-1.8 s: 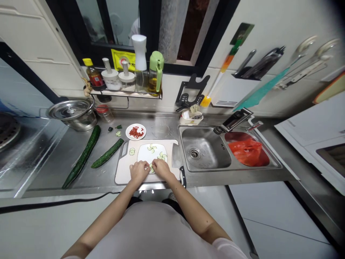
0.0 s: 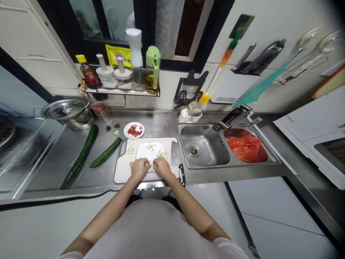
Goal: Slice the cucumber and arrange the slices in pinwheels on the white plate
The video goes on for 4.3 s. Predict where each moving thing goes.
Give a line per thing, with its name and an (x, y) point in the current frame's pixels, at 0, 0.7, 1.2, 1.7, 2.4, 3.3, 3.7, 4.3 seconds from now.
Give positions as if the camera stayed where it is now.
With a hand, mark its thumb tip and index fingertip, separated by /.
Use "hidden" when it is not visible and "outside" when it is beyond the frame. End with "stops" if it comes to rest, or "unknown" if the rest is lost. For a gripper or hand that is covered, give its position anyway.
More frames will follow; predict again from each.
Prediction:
thin cucumber slice: (130, 151) (130, 151) (130, 151) (130, 151) (130, 151) (130, 151) (130, 150) (145, 157)
left hand: (150, 164)/(149, 164) (150, 164)/(149, 165) (150, 164)/(149, 165) (150, 164)/(148, 165) (150, 162)/(151, 164) (130, 152)/(128, 151) (130, 152)/(130, 152) (144, 157)/(144, 157)
right hand: (155, 163)/(154, 164) (156, 162)/(154, 162) (156, 165)/(154, 166) (156, 166)/(154, 167) (155, 162)/(154, 164) (165, 162)/(162, 162) (164, 163)/(161, 163) (149, 157)/(147, 155)

